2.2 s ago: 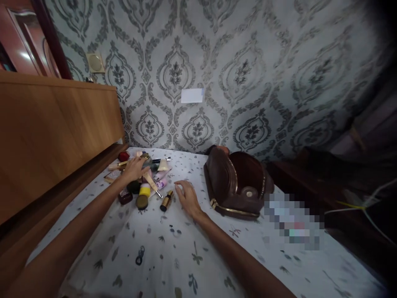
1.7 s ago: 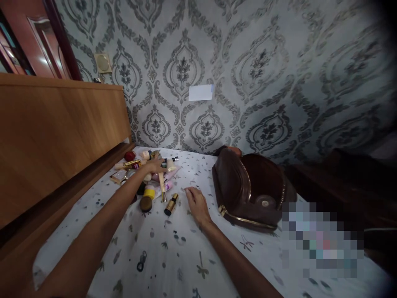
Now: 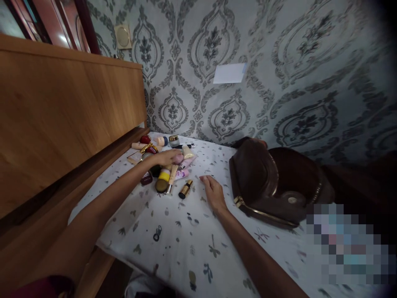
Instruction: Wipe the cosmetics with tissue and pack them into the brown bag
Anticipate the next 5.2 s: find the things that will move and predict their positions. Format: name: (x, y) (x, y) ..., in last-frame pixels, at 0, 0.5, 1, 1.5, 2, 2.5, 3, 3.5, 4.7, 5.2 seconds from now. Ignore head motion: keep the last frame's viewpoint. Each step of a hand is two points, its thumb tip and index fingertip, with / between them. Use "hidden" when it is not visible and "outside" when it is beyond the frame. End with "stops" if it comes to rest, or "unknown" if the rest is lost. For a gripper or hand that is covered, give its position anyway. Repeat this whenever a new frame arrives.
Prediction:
white tissue: hidden hidden hidden hidden hidden (159, 134) (216, 195) (205, 182) (226, 197) (223, 195)
left hand: (176, 158)/(181, 157) (160, 166)/(160, 164) (154, 166)/(157, 166) (160, 155)/(158, 152) (161, 156)/(159, 153) (162, 130)/(163, 132) (215, 179)/(213, 179) (206, 168)/(205, 168) (218, 190)/(220, 188) (218, 191)/(219, 187)

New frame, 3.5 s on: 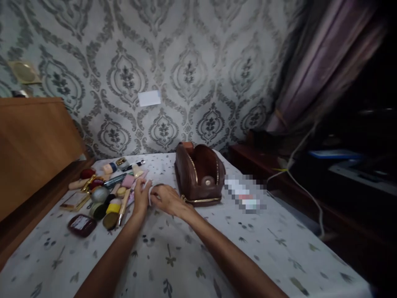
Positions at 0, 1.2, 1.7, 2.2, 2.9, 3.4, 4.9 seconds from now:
white tissue: (150, 196) (174, 200) (172, 199) (162, 194) (88, 170) (94, 166) (124, 158)
left hand: (149, 182)/(149, 183) (167, 196)/(168, 194) (167, 197)/(167, 194) (157, 184)/(157, 182) (78, 165)/(85, 161) (93, 170)/(89, 170) (126, 158)/(124, 155)

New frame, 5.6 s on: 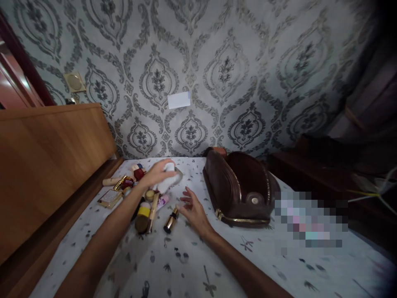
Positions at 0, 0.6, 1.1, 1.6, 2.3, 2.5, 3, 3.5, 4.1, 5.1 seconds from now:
white tissue: (169, 175) (187, 215) (188, 229) (189, 224) (183, 224) (180, 224) (199, 225) (198, 220) (197, 214) (194, 219)
frosted jar with gold lid: (177, 175) (196, 222) (196, 220) (198, 219) (195, 223) (192, 228) (203, 229) (200, 219) (206, 216) (204, 216)
left hand: (176, 172)/(175, 167) (192, 199)/(192, 196) (192, 207)/(190, 214) (193, 210)/(191, 207) (191, 208)/(184, 217) (190, 204)/(184, 217) (205, 227)/(209, 217) unknown
right hand: (176, 204)/(182, 189) (186, 229)/(189, 209) (188, 228)/(188, 212) (191, 225)/(189, 208) (199, 233)/(189, 218) (196, 243)/(184, 220) (191, 237)/(187, 219) (200, 224)/(194, 210) (204, 208)/(196, 208) (211, 210)/(201, 205)

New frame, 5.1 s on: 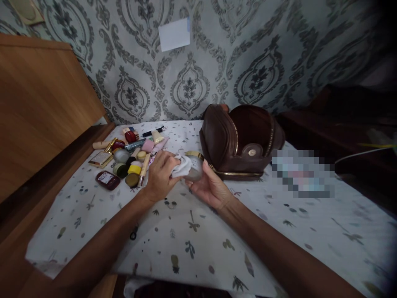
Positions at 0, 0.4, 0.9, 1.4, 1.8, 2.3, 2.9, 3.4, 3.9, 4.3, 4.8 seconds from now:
frosted jar with gold lid: (194, 166) (193, 166) (191, 165) (189, 161) (188, 171) (193, 174) (187, 173) (187, 166) (194, 174) (189, 166) (192, 170)
left hand: (191, 173)/(181, 164) (193, 174)/(181, 160) (197, 183)/(182, 159) (191, 173)/(181, 160) (193, 183)/(188, 155) (191, 184)/(192, 158) (190, 174)/(185, 164) (189, 179)/(183, 156) (192, 186)/(190, 160) (191, 180)/(180, 159) (190, 182)/(188, 158)
right hand: (201, 159)/(192, 157) (200, 163)/(192, 160) (197, 166)/(192, 161) (200, 157)/(190, 150) (195, 160)/(190, 163) (194, 158)/(188, 166) (192, 162)/(191, 167) (194, 161)/(190, 164) (193, 162)/(194, 167) (193, 162)/(191, 162) (194, 161)/(190, 165)

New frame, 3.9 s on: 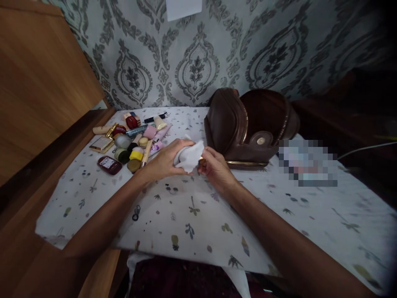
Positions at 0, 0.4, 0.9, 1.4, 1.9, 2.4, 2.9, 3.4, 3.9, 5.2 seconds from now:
white tissue: (190, 156) (185, 151) (189, 153) (185, 152) (184, 151) (187, 152) (186, 154) (178, 149) (185, 152) (182, 150)
frosted jar with gold lid: (198, 161) (193, 152) (196, 156) (194, 157) (194, 156) (194, 157) (194, 159) (189, 153) (191, 160) (193, 158)
left hand: (196, 172)/(195, 146) (195, 166)/(184, 145) (194, 168)/(193, 145) (193, 160)/(190, 144) (193, 158)/(190, 146) (195, 163)/(191, 146) (191, 168)/(192, 145) (187, 151)/(184, 145) (191, 165)/(190, 145) (177, 143)/(172, 147)
right hand: (198, 148)/(198, 154) (199, 148)/(195, 149) (199, 147)/(194, 151) (197, 150)/(192, 154) (198, 147)/(195, 157) (199, 147)/(194, 155) (196, 149)/(193, 154) (195, 151)/(192, 146) (194, 151)/(191, 154) (197, 146)/(192, 156)

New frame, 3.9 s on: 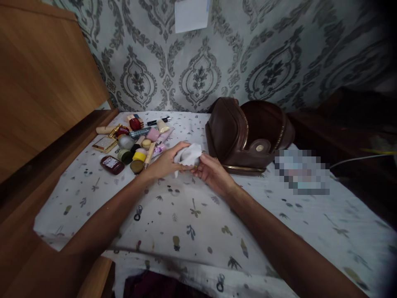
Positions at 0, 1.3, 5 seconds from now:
white tissue: (189, 155) (186, 153) (196, 183)
left hand: (194, 167)/(194, 149) (181, 146)/(177, 149) (207, 172)/(202, 168)
right hand: (199, 155)/(194, 157) (201, 150)/(195, 159) (245, 91)/(242, 92)

